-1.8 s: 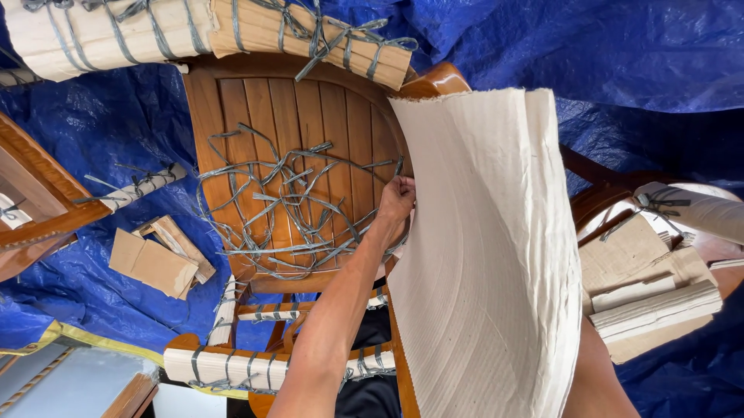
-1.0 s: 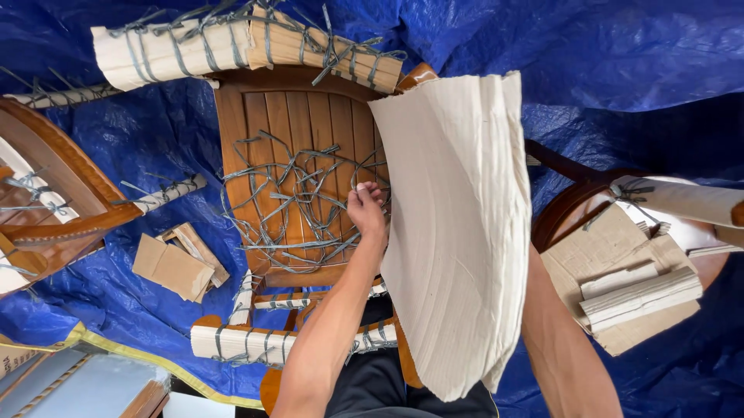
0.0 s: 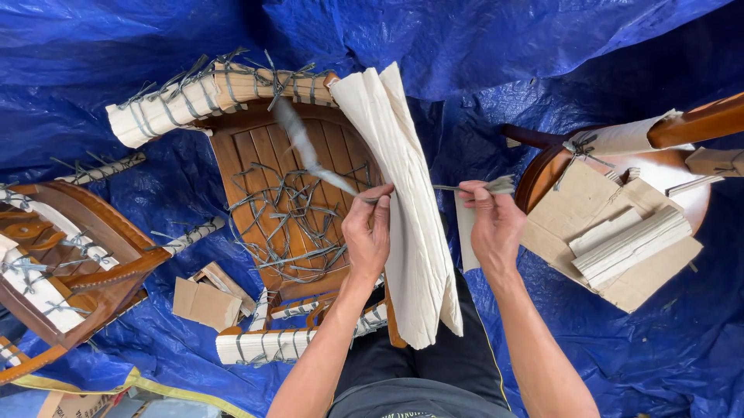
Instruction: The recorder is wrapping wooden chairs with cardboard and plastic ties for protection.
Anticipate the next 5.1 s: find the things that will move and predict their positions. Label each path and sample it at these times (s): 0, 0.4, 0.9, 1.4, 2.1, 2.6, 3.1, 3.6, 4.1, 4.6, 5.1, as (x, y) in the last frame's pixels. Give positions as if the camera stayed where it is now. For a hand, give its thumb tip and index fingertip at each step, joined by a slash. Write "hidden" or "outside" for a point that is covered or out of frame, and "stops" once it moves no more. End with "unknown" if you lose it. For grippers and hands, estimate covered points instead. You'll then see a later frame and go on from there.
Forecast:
grey plastic tie: (393, 189) (399, 214) (457, 259) (434, 246) (446, 236) (440, 232) (432, 222) (428, 223) (440, 227) (419, 225) (425, 218)
left hand: (385, 198)/(390, 189) (396, 219)/(394, 204) (441, 255)/(456, 243) (415, 233)/(430, 218) (435, 222)/(435, 235) (381, 225)/(400, 236) (368, 210)/(387, 223) (374, 209)/(392, 222) (436, 232)/(429, 235) (426, 229)/(420, 238) (391, 201)/(397, 206)
right hand: (479, 189)/(467, 189) (458, 216)/(448, 210) (447, 236)/(439, 226) (443, 224)/(434, 236) (447, 236)/(444, 236) (478, 221)/(465, 224) (453, 240)/(441, 221) (459, 209)/(450, 211) (451, 207)/(449, 204) (433, 230)/(432, 217) (451, 210)/(452, 214)

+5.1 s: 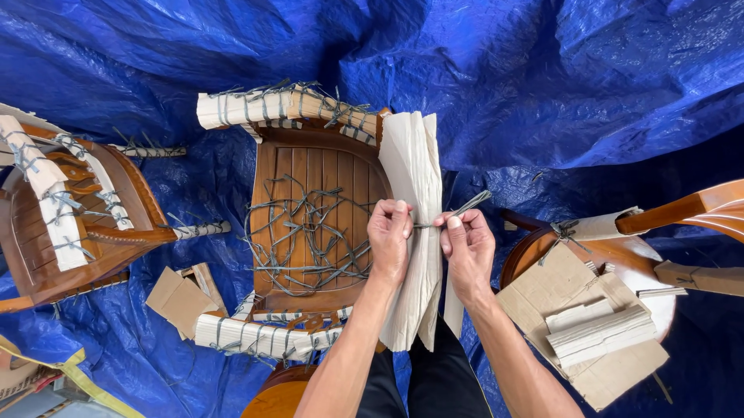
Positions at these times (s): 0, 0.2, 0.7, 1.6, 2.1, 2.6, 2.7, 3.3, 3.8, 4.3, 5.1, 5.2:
grey plastic tie: hidden hidden hidden hidden hidden hidden hidden hidden hidden (356, 244) (342, 234) (335, 227)
left hand: (401, 208)/(404, 216) (403, 223)/(402, 229) (448, 218)/(437, 219) (417, 237)/(417, 227) (420, 232)/(414, 226) (419, 226)/(424, 221) (419, 227)/(422, 223) (412, 222)/(408, 219) (407, 219)/(407, 211) (354, 255)/(348, 241) (350, 232)/(346, 227) (337, 228)/(338, 221)
right hand: (448, 222)/(448, 225) (446, 216)/(445, 220) (434, 234)/(431, 223) (429, 235)/(426, 232) (429, 231)/(433, 220) (432, 226)/(441, 224) (431, 227)/(440, 225) (429, 231)/(439, 231) (449, 237)/(454, 237) (467, 286)/(467, 285) (475, 305)/(457, 300) (480, 292)/(469, 288)

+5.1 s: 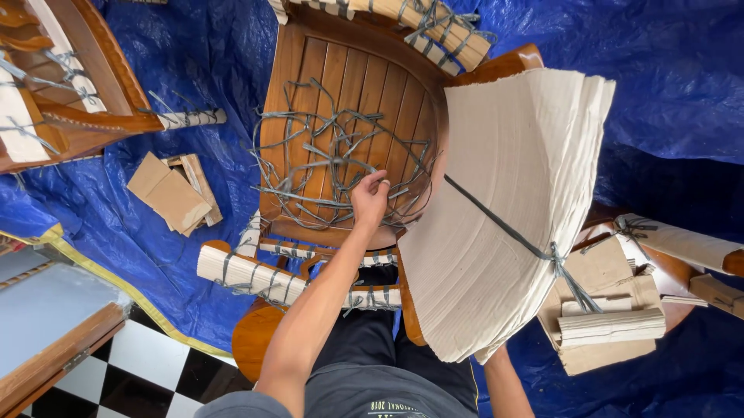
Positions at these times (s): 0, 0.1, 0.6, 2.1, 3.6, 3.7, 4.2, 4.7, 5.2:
grey plastic tie: (378, 182) (382, 185) (538, 250) (435, 158) (510, 192) (522, 202) (594, 209) (611, 219) (607, 220)
left hand: (389, 183)/(383, 174) (384, 187)/(386, 177) (525, 383)/(556, 344) (435, 164)/(444, 148) (483, 170)/(467, 170) (493, 181)/(483, 177) (557, 228)/(570, 218) (613, 270)/(627, 257) (627, 237)/(634, 232)
right hand: (515, 301)/(492, 286) (533, 297)/(518, 286) (547, 346)/(530, 307) (510, 153)/(505, 154) (638, 222)/(619, 208) (656, 229)/(633, 217) (637, 230)/(626, 219) (610, 225)/(602, 211) (585, 226)/(582, 207)

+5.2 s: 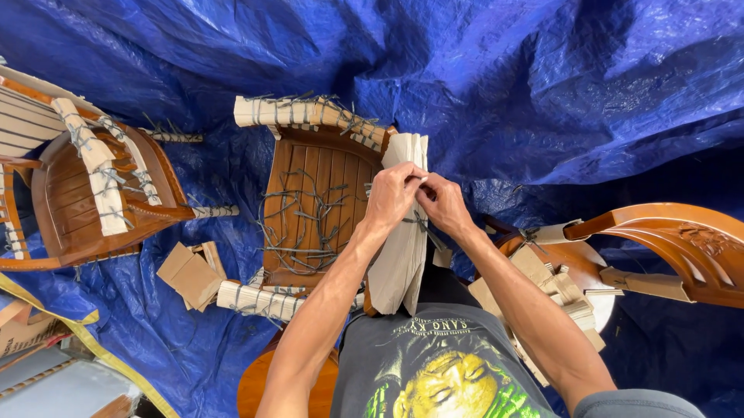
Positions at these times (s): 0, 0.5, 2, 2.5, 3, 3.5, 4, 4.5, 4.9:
left hand: (420, 179)/(422, 176) (409, 184)/(414, 179) (379, 165)/(391, 169) (379, 173)/(388, 179) (379, 172)/(389, 178) (393, 177)/(402, 187) (422, 167)/(418, 169) (408, 181)/(410, 172) (411, 184)/(410, 178)
right hand: (418, 188)/(418, 181) (417, 181)/(413, 183) (433, 184)/(437, 191) (451, 186)/(443, 193) (426, 179)/(428, 180) (420, 175)/(419, 173) stops

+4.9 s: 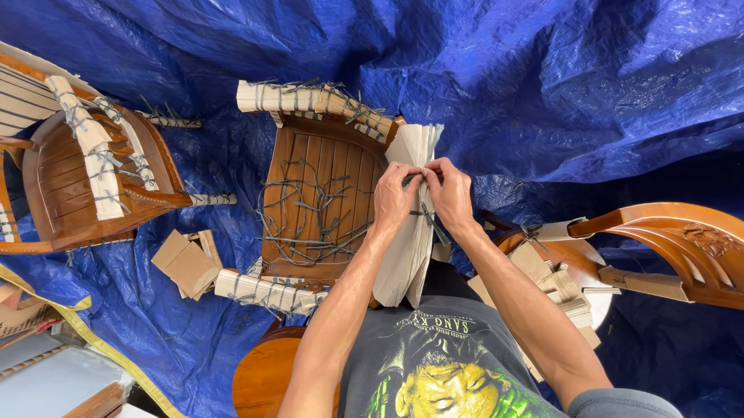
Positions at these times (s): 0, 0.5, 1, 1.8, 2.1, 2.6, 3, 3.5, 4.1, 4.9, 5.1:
grey plastic tie: (422, 171) (422, 174) (416, 173) (423, 170) (423, 173) (420, 171) (424, 170) (425, 173) (437, 172) (423, 185) (423, 185)
left hand: (420, 177)/(419, 171) (419, 178)/(418, 173) (419, 181)/(404, 174) (421, 180)/(416, 179) (419, 181)/(417, 176) (423, 178)/(416, 177) (421, 181)/(417, 177) (422, 182)/(414, 187) (425, 185)/(419, 185) (385, 225)/(381, 223) (354, 235)/(351, 229)
right hand: (426, 169)/(429, 169) (425, 177)/(427, 174) (424, 168)/(429, 171) (423, 171)/(430, 178) (423, 174)/(425, 178) (425, 173)/(427, 175) (423, 169)/(424, 175) (427, 161)/(435, 164) (450, 155)/(453, 164) (439, 168)/(446, 176) (434, 168)/(441, 177)

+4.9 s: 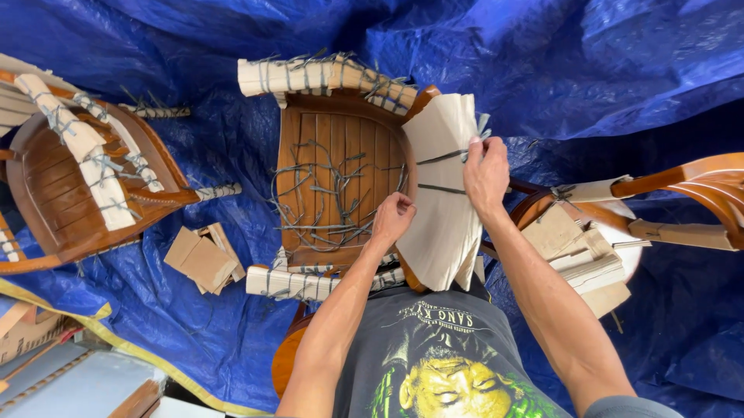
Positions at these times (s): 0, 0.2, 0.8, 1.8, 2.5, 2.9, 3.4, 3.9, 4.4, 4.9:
grey plastic tie: hidden hidden hidden (360, 209) (360, 180) (360, 184) (349, 186) (343, 188) (348, 183) (353, 200)
left hand: (414, 206)/(409, 203) (377, 217)/(372, 211) (352, 195)/(341, 189) (365, 218)/(364, 213) (362, 196)/(345, 184) (361, 196)/(358, 193) (350, 196)/(353, 196) (347, 191)/(349, 196) (349, 190)/(346, 193) (349, 204)/(343, 197)
right hand: (474, 139)/(480, 145) (467, 138)/(475, 147) (460, 124)/(465, 137) (466, 129)/(472, 142) (473, 132)/(477, 144) stops

